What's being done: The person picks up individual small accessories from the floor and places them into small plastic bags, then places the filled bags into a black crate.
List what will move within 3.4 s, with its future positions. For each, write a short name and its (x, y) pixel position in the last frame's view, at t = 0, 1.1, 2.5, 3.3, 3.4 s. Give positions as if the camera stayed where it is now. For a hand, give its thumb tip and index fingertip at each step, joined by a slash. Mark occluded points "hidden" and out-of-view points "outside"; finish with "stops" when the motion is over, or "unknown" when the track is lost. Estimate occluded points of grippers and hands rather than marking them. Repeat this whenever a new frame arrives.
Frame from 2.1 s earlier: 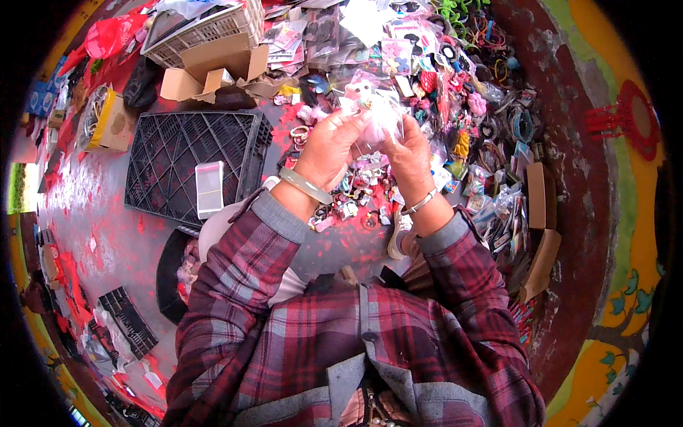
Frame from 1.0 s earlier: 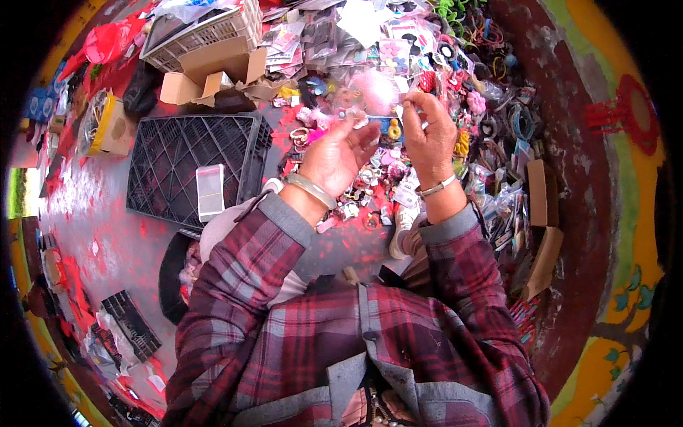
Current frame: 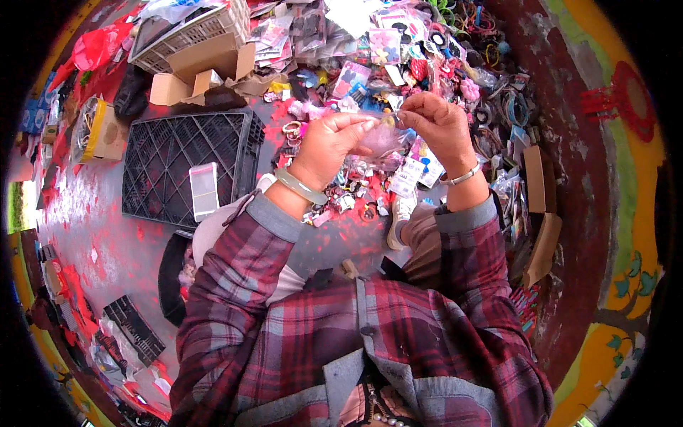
pink fluffy accessory in clear bag: (381, 139) (362, 152) (330, 115) (336, 117) (336, 118)
left hand: (367, 125)/(377, 119) (359, 125)/(371, 119) (299, 94)/(310, 88) (305, 94)/(318, 90) (305, 95)/(318, 91)
right hand: (401, 116)/(402, 109) (373, 127)/(369, 116) (403, 185)/(389, 177) (407, 131)/(410, 127) (410, 122)/(410, 126)

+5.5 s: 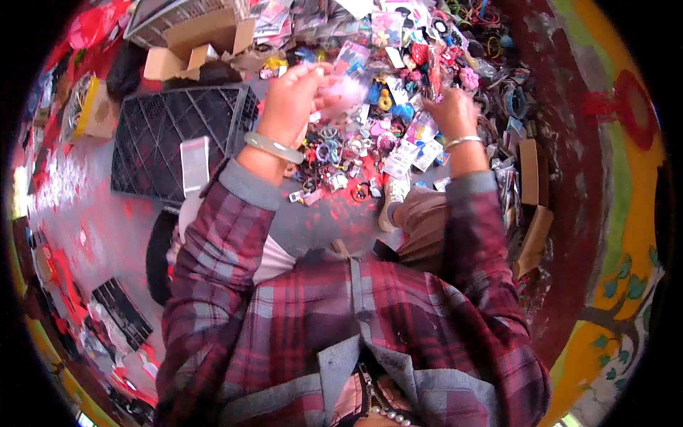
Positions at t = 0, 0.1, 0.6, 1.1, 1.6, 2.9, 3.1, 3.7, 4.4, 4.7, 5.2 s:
pink fluffy accessory in clear bag: (343, 95) (341, 95) (352, 97) (356, 108) (362, 108) (365, 125) (361, 125) (362, 117) (360, 129) (363, 133) (373, 124)
left hand: (319, 68)/(331, 67) (317, 68)/(330, 68) (322, 69)/(338, 68) (327, 73)/(340, 72) (338, 78)/(352, 79) (334, 84)/(349, 80) (336, 80)/(350, 79) (349, 90)/(354, 80) (360, 118)/(359, 108) (360, 111)/(359, 111) (345, 94)/(347, 93)
right hand: (427, 82)/(427, 76) (448, 64)/(430, 62) (381, 94)/(377, 76) (383, 90)/(373, 89) (391, 87)/(379, 86) (400, 92)/(390, 88) (403, 95)/(388, 89) (402, 86)/(385, 75) (373, 110)/(371, 107) (380, 109)/(380, 106) (405, 94)/(403, 95)

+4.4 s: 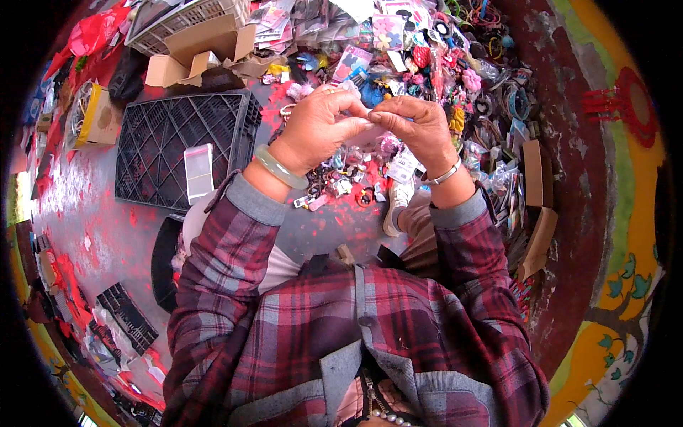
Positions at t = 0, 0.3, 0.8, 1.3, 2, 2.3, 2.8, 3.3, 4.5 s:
pink fluffy accessory in clear bag: (364, 137) (367, 141) (377, 132) (374, 125) (384, 109) (384, 105) (380, 98) (390, 124) (380, 108)
left hand: (364, 126)/(363, 115) (363, 118)/(363, 119) (348, 102)/(351, 100) (337, 86)/(346, 93) (375, 138)/(381, 126) (372, 133)/(378, 120) (362, 131)/(369, 112) (363, 151)/(372, 136) (360, 140)/(370, 122)
right hand: (377, 117)/(375, 114) (384, 117)/(383, 113) (408, 101)/(407, 102) (408, 92)/(403, 95) (420, 83)/(414, 86) (421, 82)/(415, 85) (421, 83)/(413, 77) (411, 92)/(405, 92) (412, 93)/(404, 94)

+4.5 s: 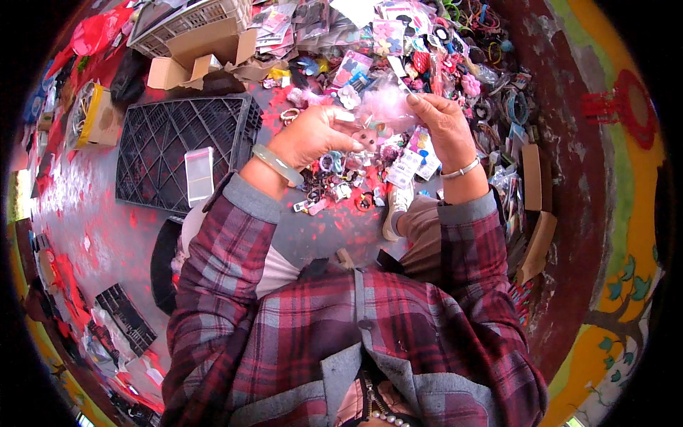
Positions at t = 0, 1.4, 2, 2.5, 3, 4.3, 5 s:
pink fluffy accessory in clear bag: (380, 113) (150, 289) (208, 292) (226, 283) (231, 291) hidden hidden
left hand: (360, 145)/(370, 127) (165, 296)/(162, 294) (217, 305)/(213, 299) (227, 296)/(226, 288) (220, 308)/(222, 309) (212, 186)/(194, 180) (218, 188)/(189, 170)
right hand: (412, 99)/(404, 100) (388, 156)/(385, 160) (373, 177)/(375, 181) (380, 189)/(384, 192) (362, 189)/(366, 191) (330, 236)/(334, 235) (303, 186)/(310, 187)

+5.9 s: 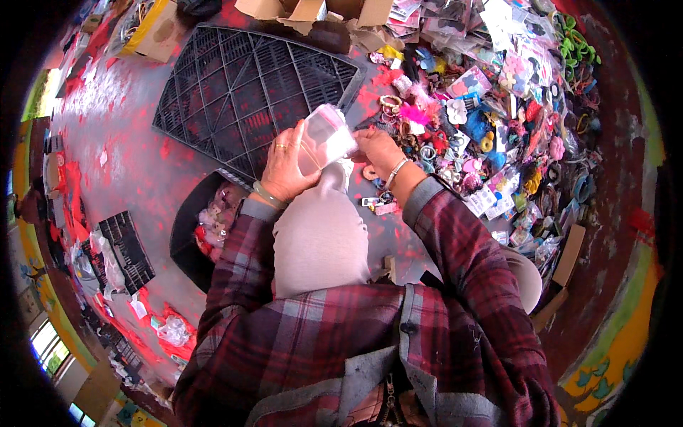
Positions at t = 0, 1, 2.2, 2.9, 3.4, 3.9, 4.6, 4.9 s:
stack of clear plastic bags: (323, 137) (310, 140) (297, 151) (293, 139) stops
single empty clear plastic bag: (337, 142) (341, 149) (415, 162) (535, 206) (531, 188) (533, 170) (537, 192) (536, 191)
left hand: (317, 168)/(300, 121) (300, 164)/(291, 123) (312, 126)/(314, 123) (528, 209)/(521, 211) (528, 179)/(517, 178) (520, 198)/(533, 137) (535, 202)/(533, 193) (534, 191)/(530, 193)
right hand: (352, 140)/(344, 140) (360, 127)/(361, 133) (450, 156)/(444, 161) (553, 208)/(545, 210) (559, 185)/(550, 185) (561, 181)/(554, 185) (560, 197)/(549, 186) (553, 194)/(542, 195)

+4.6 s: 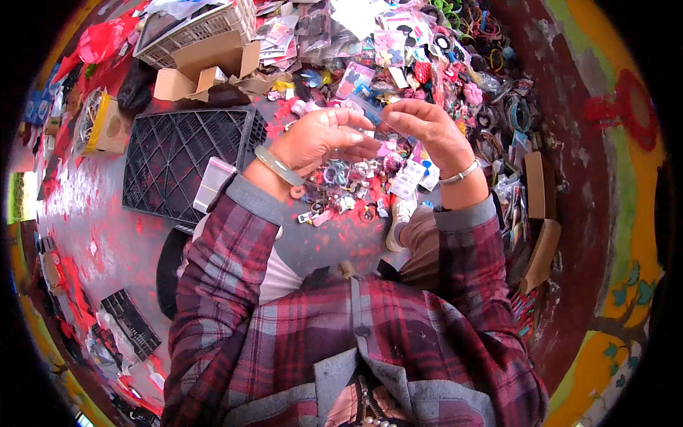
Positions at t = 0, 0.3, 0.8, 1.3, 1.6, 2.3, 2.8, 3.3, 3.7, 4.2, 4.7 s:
single empty clear plastic bag: (369, 124) (371, 124) (367, 153) (363, 160) (361, 161) (357, 166) (341, 169) (307, 151) (288, 145) hidden hidden
loose pink fluffy accessory: (304, 108) (304, 108) (304, 108) (304, 108) (304, 108) (304, 108) (304, 108) (304, 108) (304, 109) (341, 111) (357, 157)
left hand: (362, 132)/(371, 128) (358, 124)/(370, 130) (358, 143)/(367, 145) (360, 152)/(373, 148) (359, 157)/(372, 144) (351, 159)/(351, 156) (324, 166)/(326, 165) (313, 180)/(310, 176) (298, 175)/(296, 169) (325, 188)/(321, 187) (346, 233)/(345, 231)
right hand: (397, 114)/(387, 112) (392, 117)/(385, 124) (384, 140)/(381, 139) (369, 148)/(379, 149) (363, 150)/(377, 154) (359, 160)/(371, 154) (340, 151)/(350, 149) (320, 126)/(322, 117) (309, 118)/(313, 112) (364, 102)/(353, 105) (385, 174)/(386, 173)

